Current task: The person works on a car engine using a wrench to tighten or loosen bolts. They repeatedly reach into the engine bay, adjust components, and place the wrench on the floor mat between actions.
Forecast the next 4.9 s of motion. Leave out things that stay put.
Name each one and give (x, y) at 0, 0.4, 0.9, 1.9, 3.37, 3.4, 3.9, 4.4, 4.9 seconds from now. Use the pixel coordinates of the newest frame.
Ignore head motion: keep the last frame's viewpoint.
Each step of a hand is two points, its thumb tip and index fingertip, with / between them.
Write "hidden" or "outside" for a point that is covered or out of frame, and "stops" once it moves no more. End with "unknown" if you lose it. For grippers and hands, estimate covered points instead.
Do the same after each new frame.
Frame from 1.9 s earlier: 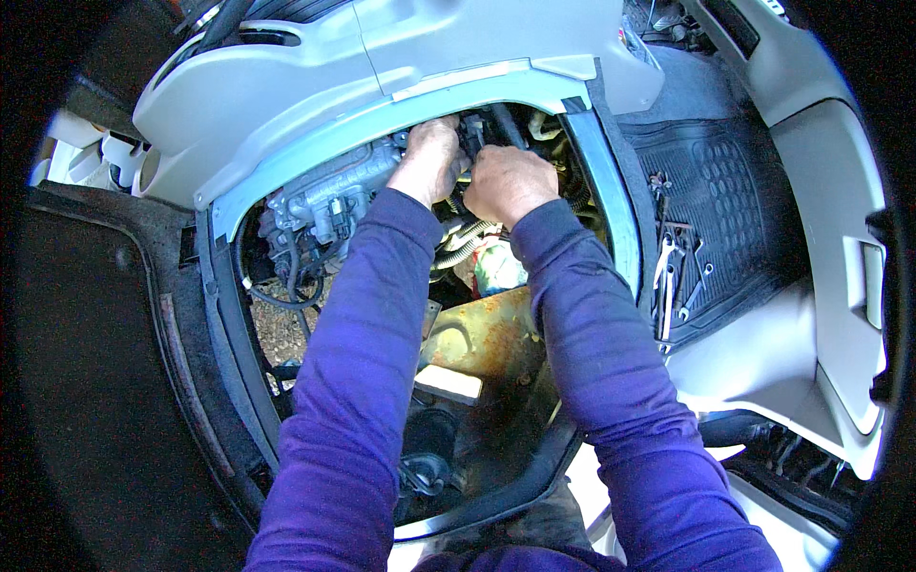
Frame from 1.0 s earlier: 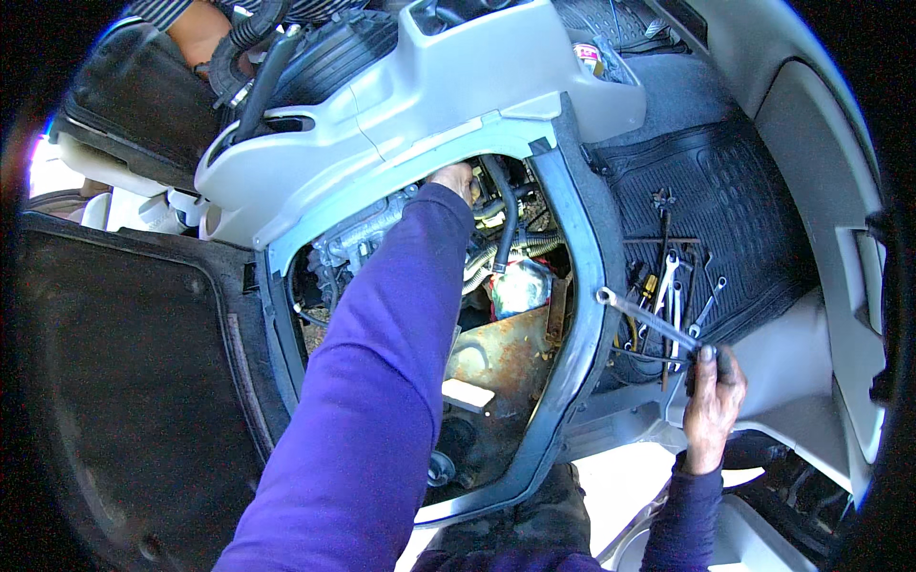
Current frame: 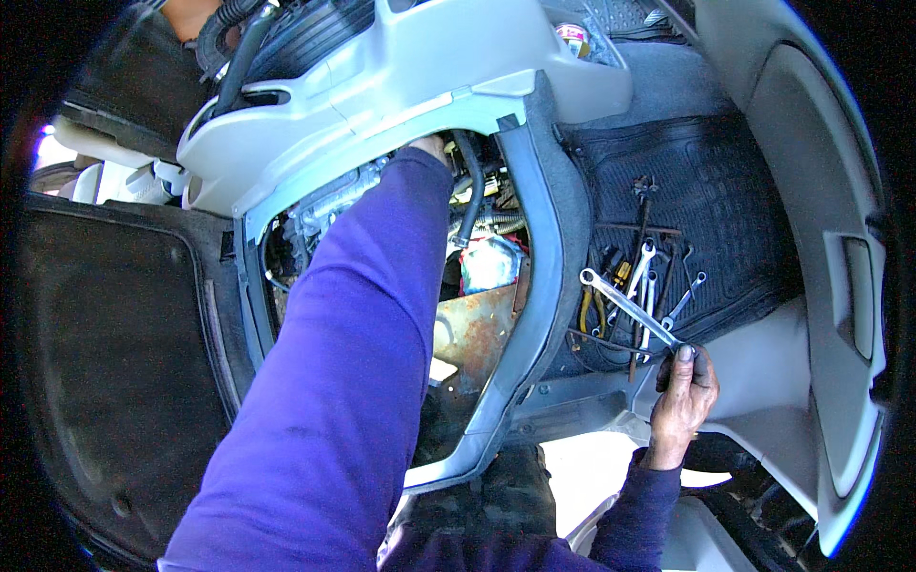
long double-ended ring wrench: (637, 313) (640, 295) (641, 292) hidden hidden hidden hidden hidden hidden
left hand: (435, 131)/(440, 128) (438, 131)/(442, 128) (435, 131)/(437, 129) (428, 146)/(443, 143) (444, 181)/(441, 163) (441, 169)/(441, 157) (433, 139)/(446, 140) (437, 139)/(441, 137) (431, 146)/(442, 140)
right hand: (685, 345)/(671, 356) (688, 327)/(675, 342) (687, 315)/(675, 338) (442, 188)/(460, 190) (451, 211)/(464, 202) (446, 203)/(460, 196) stops

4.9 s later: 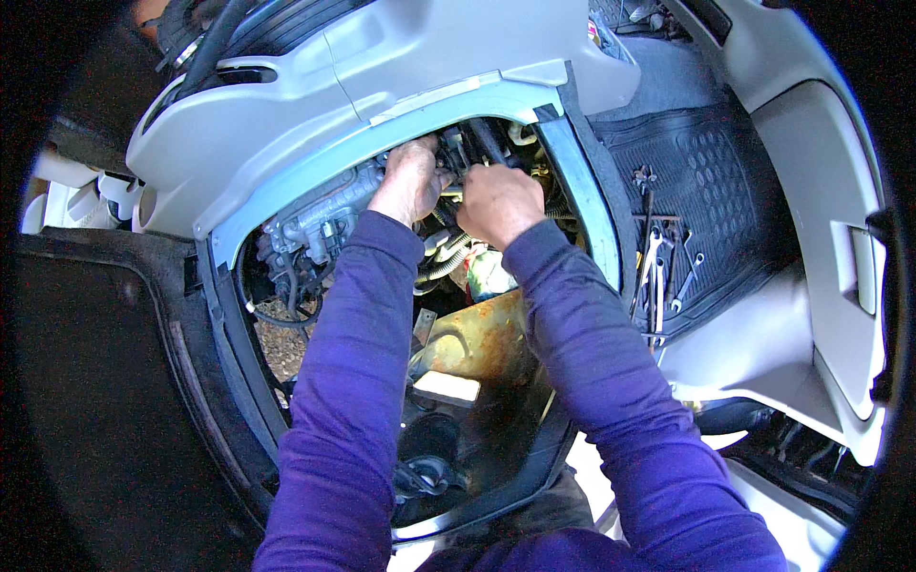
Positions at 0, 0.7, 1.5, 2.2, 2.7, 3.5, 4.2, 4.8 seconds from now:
long double-ended ring wrench: hidden hidden hidden hidden hidden (688, 263) (672, 283) (656, 275)
left hand: (433, 139)/(442, 133) (432, 131)/(444, 134) (430, 131)/(438, 133) (436, 134)/(441, 126) (430, 131)/(441, 127) (435, 117)/(443, 113) (435, 118)/(437, 121) (445, 126)/(446, 129)
right hand: (466, 200)/(478, 193) (456, 163)/(468, 164) (461, 193)/(472, 188) (465, 198)/(470, 192) (464, 196)/(470, 193) (741, 288)/(729, 303) (711, 300)/(701, 320) (692, 282)/(686, 299)

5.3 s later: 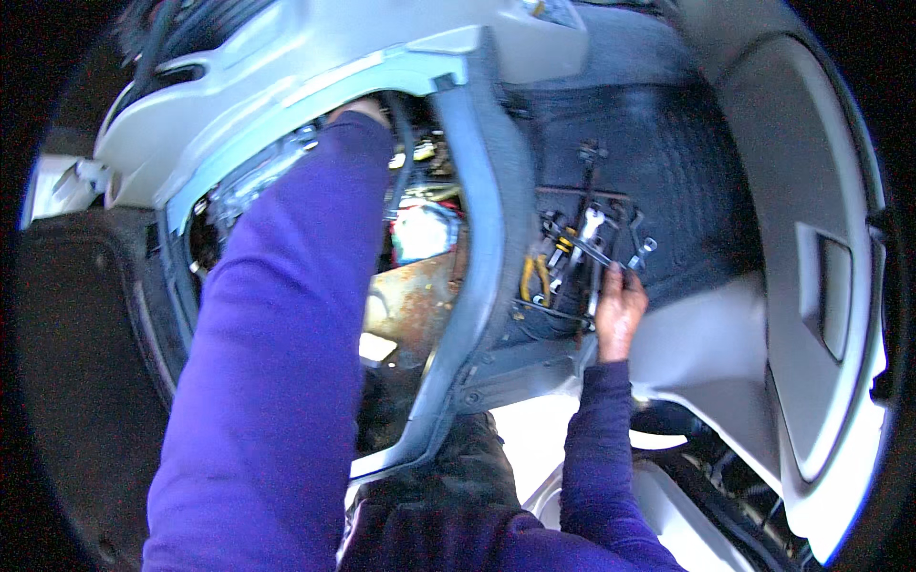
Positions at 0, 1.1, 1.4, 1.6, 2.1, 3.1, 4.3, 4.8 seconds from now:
left hand: (375, 99)/(378, 102) (369, 101)/(372, 106) (371, 106)/(373, 111) (376, 102)/(378, 109) (380, 97)/(381, 104) (364, 106)/(366, 114) (369, 127)/(366, 133) (215, 294)/(218, 305)
right hand: (618, 262)/(615, 268) (637, 172)/(660, 168) (635, 174)/(659, 168) (635, 174)/(659, 167) (635, 175)/(659, 169) (636, 175)/(660, 171) (639, 172)/(662, 168) (572, 130)/(590, 118)

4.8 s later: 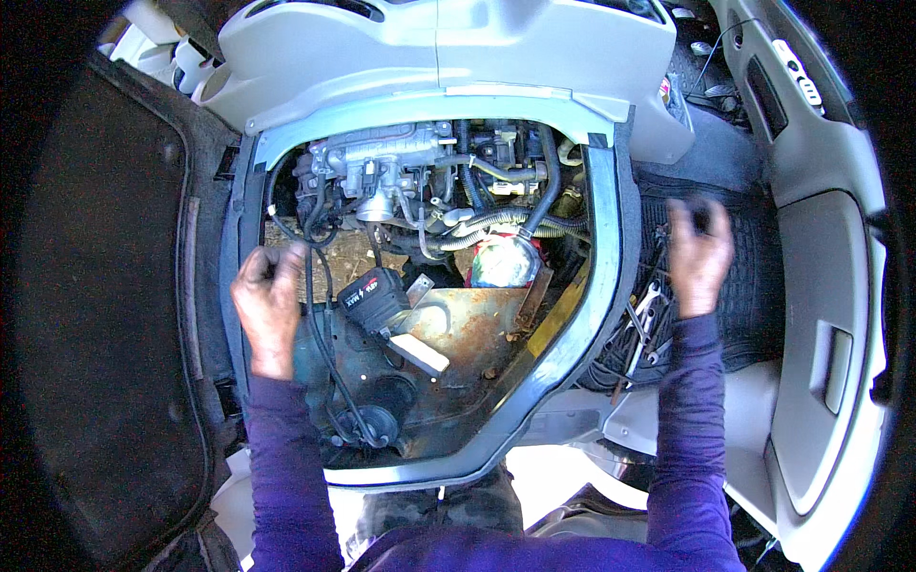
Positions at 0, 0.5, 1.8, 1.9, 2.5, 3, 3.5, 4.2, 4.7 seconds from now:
small combination wrench: (669, 342) (669, 342) (669, 342) (669, 342) (669, 342) (669, 342) (673, 340) (673, 349) (563, 218)
left hand: (298, 246)/(293, 259) (441, 268)/(435, 248) (412, 258)/(405, 244) (419, 262)/(410, 256) (383, 243)/(373, 236) (382, 243)/(374, 237) (412, 261)/(409, 242) (411, 258)/(406, 243) (430, 215)/(427, 201)
right hand: (670, 213)/(684, 207) (510, 140)/(518, 138) (553, 196)/(550, 173) (663, 236)/(669, 215) (697, 307)/(705, 307) (704, 325)/(713, 326) (655, 350)/(661, 359) (654, 354)/(647, 348) (579, 261)/(577, 251)

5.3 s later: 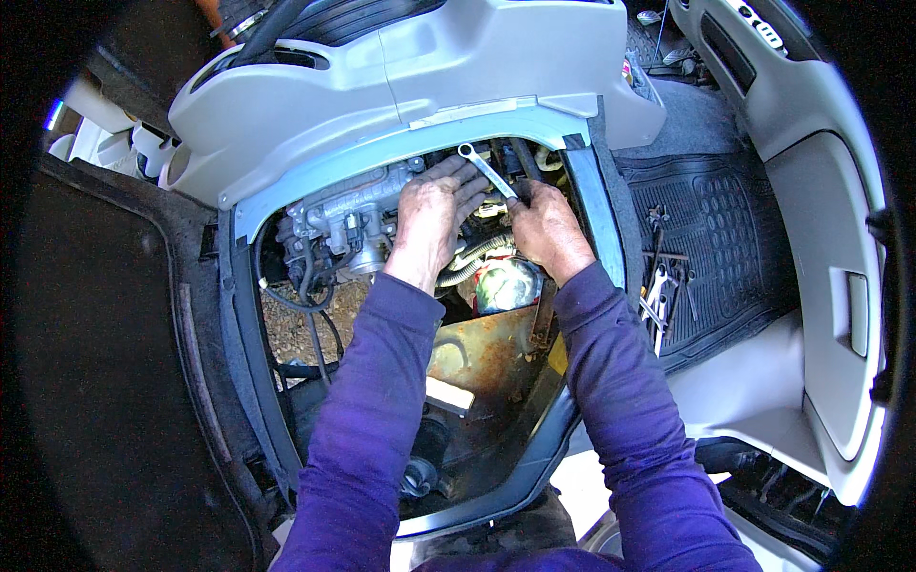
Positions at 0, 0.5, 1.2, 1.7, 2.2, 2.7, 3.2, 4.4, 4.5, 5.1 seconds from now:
left hand: (459, 176)/(461, 160) (455, 163)/(465, 163) (460, 163)/(464, 168) (462, 153)/(464, 157) stops
right hand: (513, 202)/(519, 196) (490, 199)/(497, 191) (481, 198)/(486, 195) (474, 202)/(484, 191) (480, 161)/(491, 167) (478, 210)/(487, 208) (483, 202)/(489, 203) (485, 220)/(496, 214) (485, 214)/(496, 208) (483, 212)/(497, 210)

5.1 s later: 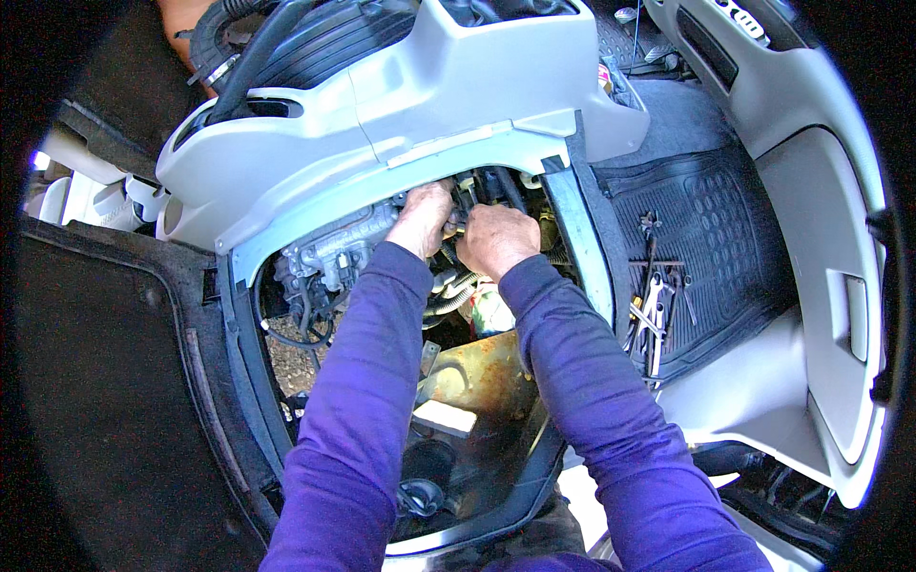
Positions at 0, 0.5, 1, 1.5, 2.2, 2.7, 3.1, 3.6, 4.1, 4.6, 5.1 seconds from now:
left hand: (447, 178)/(457, 189) (445, 182)/(452, 185) (436, 177)/(446, 181) (442, 173)/(452, 179) (437, 170)/(454, 178) (445, 175)/(451, 182) (443, 183)/(446, 185) (437, 179)/(443, 181) stops
right hand: (469, 240)/(484, 236) (462, 221)/(477, 221) (450, 186)/(466, 196) (454, 191)/(470, 199) (456, 185)/(473, 193) (459, 210)/(469, 212) (468, 244)/(472, 238) (456, 231)/(468, 229) (454, 209)/(462, 214) (449, 204)/(458, 210) (453, 199)/(460, 198)

